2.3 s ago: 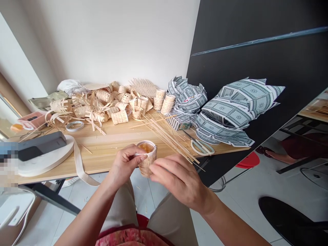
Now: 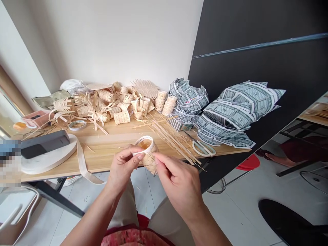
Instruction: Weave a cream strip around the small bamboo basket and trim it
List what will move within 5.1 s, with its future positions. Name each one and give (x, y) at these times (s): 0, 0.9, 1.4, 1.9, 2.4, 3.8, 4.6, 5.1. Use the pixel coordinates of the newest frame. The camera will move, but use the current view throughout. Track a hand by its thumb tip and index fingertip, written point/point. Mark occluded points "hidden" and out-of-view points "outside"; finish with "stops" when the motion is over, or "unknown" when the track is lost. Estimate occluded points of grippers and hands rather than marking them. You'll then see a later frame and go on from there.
small woven bamboo basket: (148, 154) (143, 145) (148, 150) (149, 151) (150, 155) (155, 167) (146, 156) (147, 156)
needle with dark thread: (153, 156) (155, 157) (156, 163) (162, 163) hidden (198, 140) (155, 170) (155, 170)
left hand: (143, 154)/(145, 154) (144, 156)/(149, 155) (147, 159)/(152, 158) (151, 163)/(154, 162) (155, 172)/(158, 172) (156, 164)/(157, 168) (142, 171)/(145, 173) (143, 170)/(148, 172)
right hand: (161, 158)/(150, 157) (163, 159)/(156, 167) (162, 163)/(157, 167) (167, 159)/(162, 159) (163, 157)/(160, 166) (202, 129)/(208, 133) (161, 164)/(159, 172) (160, 164)/(161, 173)

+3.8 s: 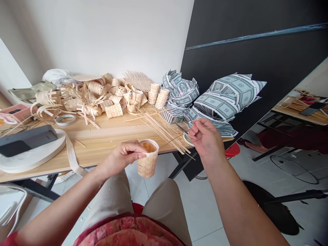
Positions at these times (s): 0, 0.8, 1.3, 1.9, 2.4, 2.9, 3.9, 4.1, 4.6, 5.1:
small woven bamboo basket: (147, 158) (138, 147) (140, 147) (143, 160) (147, 164) (146, 160) stops
needle with dark thread: (189, 131) (147, 160) (147, 160) hidden hidden hidden hidden hidden hidden hidden
left hand: (148, 154)/(149, 159) (135, 162)/(138, 164) (136, 161)/(140, 163) (145, 162)/(148, 165) (146, 164)/(150, 168) (146, 159)/(146, 162) (145, 158)/(145, 161) (145, 159)/(145, 162) stops
right hand: (192, 119)/(198, 123) (153, 154)/(152, 162) (152, 154)/(153, 163) (150, 153)/(151, 161) (153, 156)/(153, 164) (149, 157)/(149, 162) (148, 154)/(150, 162) (147, 154)/(150, 164) (149, 157)/(149, 166) (145, 156)/(148, 164)

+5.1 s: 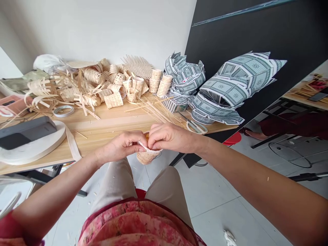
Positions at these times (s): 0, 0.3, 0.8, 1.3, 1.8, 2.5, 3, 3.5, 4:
small woven bamboo basket: (149, 151) (149, 152) (150, 152) (149, 151) (146, 145) (145, 130) (135, 123) (135, 126) (147, 135)
needle with dark thread: hidden hidden hidden hidden hidden (141, 142) (175, 150) (168, 149) (161, 148)
left hand: (147, 148)/(147, 152) (145, 150)/(148, 152) (148, 153)/(148, 155) (148, 151)/(147, 155) (146, 147)/(146, 150) (143, 133)/(143, 136) (135, 127)/(137, 129) (130, 125)/(128, 128) (135, 128)/(132, 129)
right hand: (149, 146)/(152, 153) (150, 145)/(152, 153) (151, 146)/(150, 156) (149, 146)/(154, 155) (148, 141)/(155, 149) (137, 157)/(140, 166) (183, 155)/(176, 154) unknown

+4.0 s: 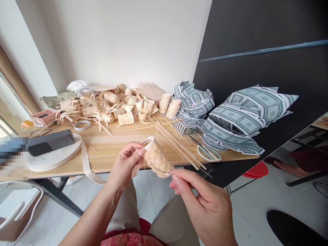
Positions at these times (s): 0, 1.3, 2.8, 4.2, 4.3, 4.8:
small woven bamboo basket: (156, 157) (148, 147) (153, 160) (159, 160) (160, 161) (153, 162)
needle with dark thread: (170, 173) (159, 160) hidden (203, 146) (199, 150) hidden
left hand: (146, 149)/(143, 150) (150, 159)/(153, 158) (157, 176)/(159, 179) (158, 169)/(159, 173) (155, 172)/(159, 174) (148, 178)/(152, 180)
right hand: (177, 175)/(172, 176) (166, 164)/(160, 173) (167, 161)/(165, 169) (211, 135)/(214, 140) (209, 139)/(208, 141) (164, 169)/(165, 179)

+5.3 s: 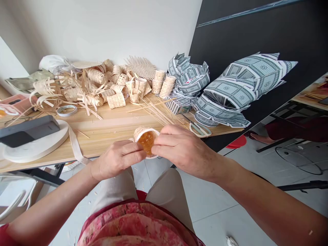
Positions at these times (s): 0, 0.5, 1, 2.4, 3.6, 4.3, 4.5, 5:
small woven bamboo basket: (147, 141) (148, 143) (149, 156) (142, 137) (141, 125) (135, 120) stops
cream fabric strip: (80, 157) (80, 157) (77, 157) (75, 154) (123, 147) stops
needle with dark thread: hidden hidden hidden hidden (177, 95) (159, 80) (159, 77) (161, 76)
left hand: (141, 156)/(146, 157) (143, 157)/(148, 159) (149, 154)/(155, 159) (143, 138)/(144, 141) (142, 115)/(138, 116) (143, 115)/(144, 110) (145, 116)/(145, 115) (145, 118)/(143, 120)
right hand: (154, 146)/(156, 155) (154, 148)/(157, 156) (156, 148)/(156, 155) (146, 136)/(149, 141) (191, 86)/(192, 87) (158, 80)/(155, 81) (160, 76)/(158, 77) (165, 70)/(164, 74)

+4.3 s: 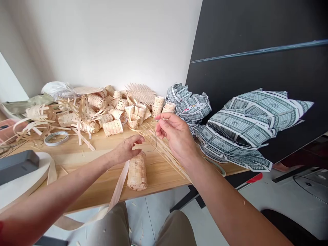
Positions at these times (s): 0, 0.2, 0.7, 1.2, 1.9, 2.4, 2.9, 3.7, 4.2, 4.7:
needle with dark thread: (160, 120) (160, 118) (163, 118) (157, 118) (162, 119) (147, 133) (131, 146) (129, 147) stops
left hand: (141, 151)/(143, 144) (144, 153)/(143, 151) (145, 154)/(142, 156) (136, 154)/(147, 149) (134, 151)/(144, 147) (130, 147)/(138, 144) (130, 141)/(133, 143) (126, 142)/(127, 145) (127, 147)/(127, 150) (127, 147)/(125, 151)
right hand: (159, 120)/(156, 120) (162, 117)/(159, 117) (168, 113)/(167, 117) (159, 112)/(161, 113) (165, 115)/(165, 114) (151, 133)/(149, 135) (132, 153)/(130, 151) (130, 151)/(130, 150) (131, 152)/(131, 148) (132, 145)/(137, 146)

